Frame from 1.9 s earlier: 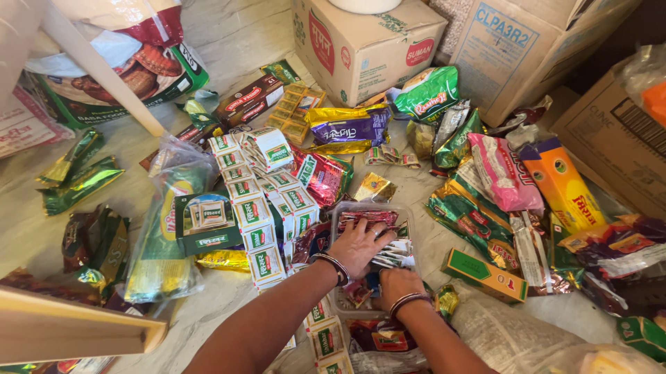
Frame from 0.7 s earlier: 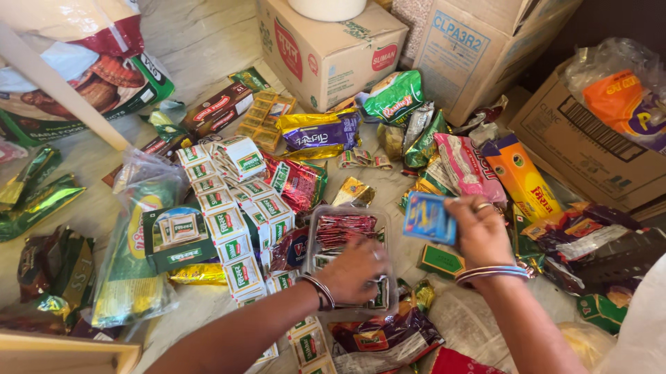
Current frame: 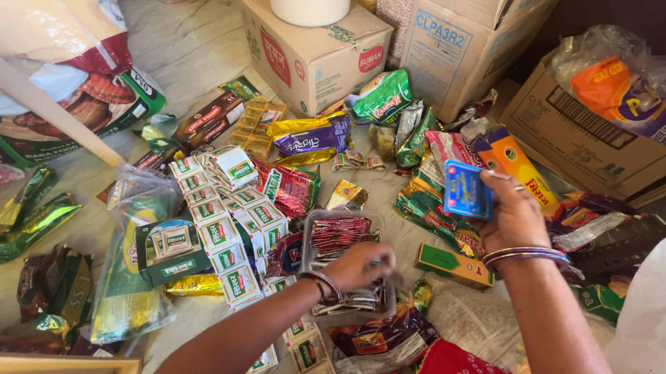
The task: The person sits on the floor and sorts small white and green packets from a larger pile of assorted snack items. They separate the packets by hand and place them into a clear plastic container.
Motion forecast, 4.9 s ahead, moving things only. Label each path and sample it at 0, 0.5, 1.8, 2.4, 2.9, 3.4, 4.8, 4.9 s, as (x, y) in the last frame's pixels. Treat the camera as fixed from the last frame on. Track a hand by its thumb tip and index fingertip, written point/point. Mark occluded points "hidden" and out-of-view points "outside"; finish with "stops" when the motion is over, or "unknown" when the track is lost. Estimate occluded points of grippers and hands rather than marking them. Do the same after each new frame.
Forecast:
small blue packet: (468, 190) (445, 199) hidden hidden hidden hidden hidden hidden
left hand: (389, 271)/(387, 267) (347, 291)/(345, 282) (336, 293)/(349, 250) (338, 290)/(352, 253) (325, 312)/(325, 299) (316, 303)/(314, 304) (335, 235)/(330, 217) (342, 236)/(334, 209)
right hand: (489, 174)/(489, 176) (464, 183)/(465, 186) (361, 287)/(360, 274) (358, 299)/(359, 292) (358, 303)/(359, 298) (356, 305)/(353, 302) (345, 324)/(346, 315) (346, 322)/(346, 312)

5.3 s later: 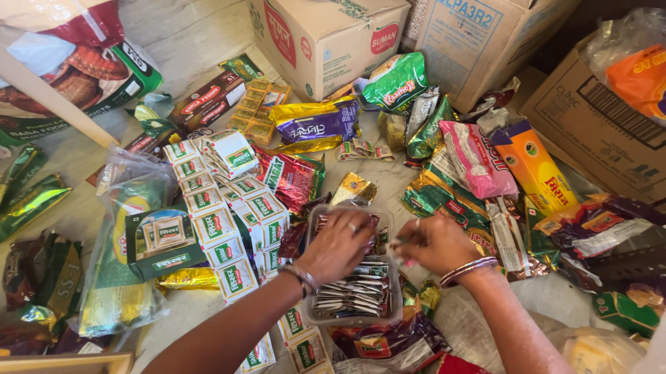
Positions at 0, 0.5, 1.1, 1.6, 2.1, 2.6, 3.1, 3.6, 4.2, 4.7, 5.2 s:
left hand: (363, 249)/(371, 229) (360, 337)/(354, 266) (360, 325)/(354, 276) (364, 324)/(354, 266) (311, 359)/(319, 309) (250, 354)/(263, 331) (352, 266)/(348, 219) (377, 286)/(346, 225) (376, 283)/(348, 224) (367, 245)/(351, 210) (344, 283)/(349, 247)
right hand: (401, 251)/(402, 244) (373, 250)/(371, 239) (370, 266)/(370, 236) (383, 249)/(376, 243) (374, 262)/(379, 241) (373, 243)/(374, 232) (386, 230)/(378, 214) (374, 227)/(362, 217) (357, 224)/(351, 220) (376, 249)/(380, 238) (333, 318)/(351, 263)

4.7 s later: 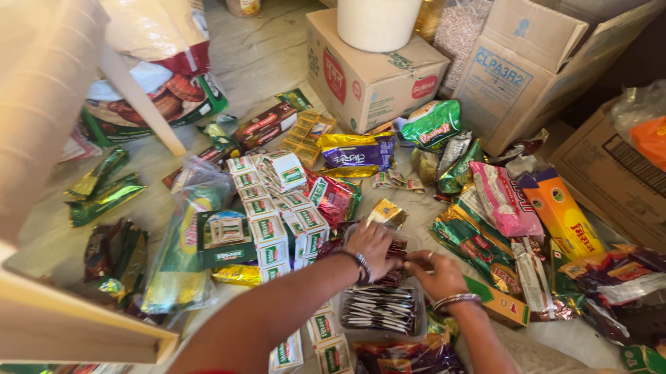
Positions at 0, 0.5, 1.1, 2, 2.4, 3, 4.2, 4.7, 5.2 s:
strip of white and green sachets: (266, 231) (266, 231) (277, 250) (322, 262) (345, 283) (344, 304) (345, 270) (319, 284) (331, 303)
left hand: (401, 262)/(389, 228) (376, 294)/(384, 262) (282, 269)/(290, 262) (289, 271)/(313, 222) (353, 290)/(347, 280) (370, 295)/(356, 304) (365, 308)/(365, 307) (390, 373)/(410, 354) (358, 308)/(349, 301)
right hand: (410, 266)/(414, 258) (365, 324)/(386, 276) (334, 321)/(336, 278) (356, 293)/(354, 285) (377, 306)/(374, 304) (378, 296)/(375, 314) (395, 267)/(379, 276) (350, 314)/(331, 322) (353, 321)/(341, 331)

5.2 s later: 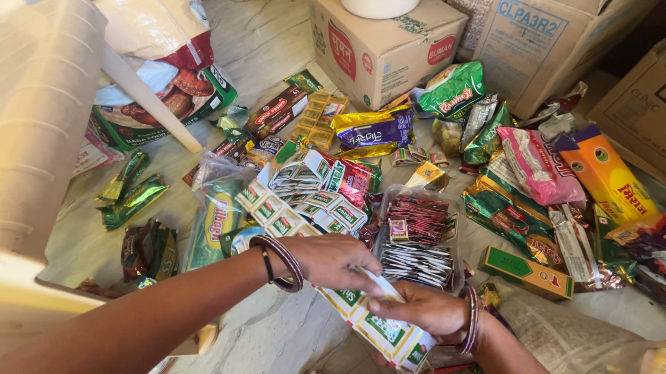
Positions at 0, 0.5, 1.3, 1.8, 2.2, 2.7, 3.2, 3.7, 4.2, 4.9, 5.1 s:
strip of white and green sachets: (349, 293) (356, 296) (345, 307) (337, 295) (344, 297) (333, 270) (339, 313) (345, 305) (345, 295) (331, 291) (322, 281)
left hand: (378, 295)/(368, 288) (382, 277)/(360, 280) (365, 285)/(360, 299) (337, 309)/(333, 295) (366, 325)/(377, 305) (405, 350)/(407, 289) (359, 304)/(355, 304) (359, 305)/(357, 303) (343, 289)/(341, 280) outside outside/(432, 345)
right hand: (373, 308)/(363, 318) (380, 295)/(364, 314) (387, 297)/(369, 314) (383, 317)/(372, 327) (386, 286)/(368, 291) (387, 299)/(366, 287) (373, 319)/(365, 320) (382, 308)/(373, 308) (384, 300)/(374, 293) (378, 299)/(353, 307) (388, 291)/(366, 279)

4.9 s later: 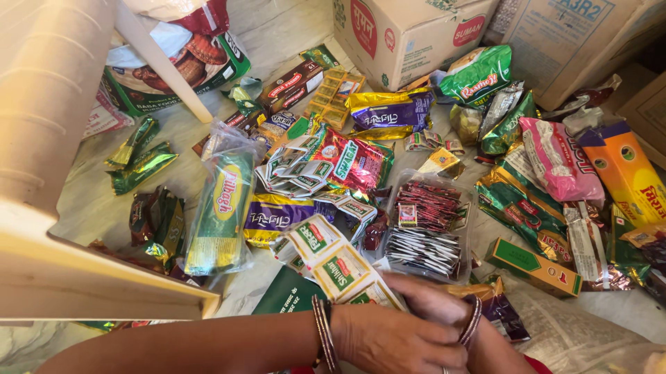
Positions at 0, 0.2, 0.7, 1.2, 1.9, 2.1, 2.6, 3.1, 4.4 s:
strip of white and green sachets: (343, 270) (338, 259) (378, 298) (379, 298) (472, 248) (472, 247) (485, 233) (480, 226) (412, 221)
left hand: (427, 367)/(437, 360) (436, 362)/(451, 333) (388, 277)/(381, 281) (354, 313)/(358, 301) (338, 238)/(324, 235) (358, 234)/(336, 237) (405, 286)/(414, 234) (407, 285)/(418, 249) (403, 288)/(416, 244)
right hand: (390, 281)/(364, 287) (405, 275)/(382, 261) (395, 289)/(381, 285) (392, 323)/(379, 308) (468, 214)/(454, 214) (482, 212)/(463, 207) (501, 215)/(495, 209) (477, 220)/(481, 203) (425, 233)/(420, 211)

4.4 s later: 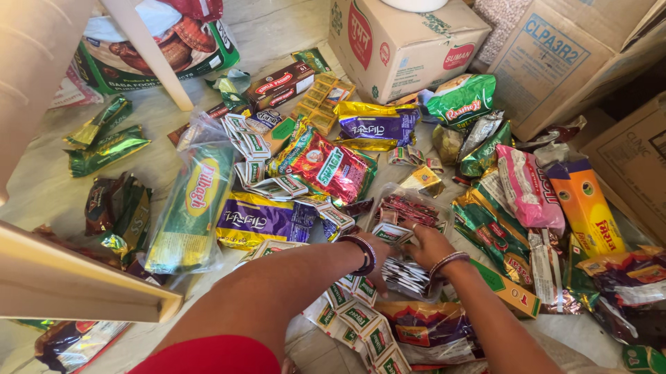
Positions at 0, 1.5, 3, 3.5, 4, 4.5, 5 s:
strip of white and green sachets: (352, 317) (352, 317) (393, 305) (398, 274) (386, 272) (402, 315) (402, 301)
left hand: (380, 300)/(395, 257) (380, 283)/(386, 238) (420, 279)/(396, 276) (402, 255)/(398, 232) (401, 262)/(397, 270) (423, 281)/(408, 300) (409, 305)/(396, 305)
right hand: (405, 247)/(401, 225) (391, 274)/(404, 236) (430, 281)/(420, 287) (423, 242)/(408, 254) (505, 239)/(468, 193) (434, 285)/(424, 291) (439, 284)/(427, 279)

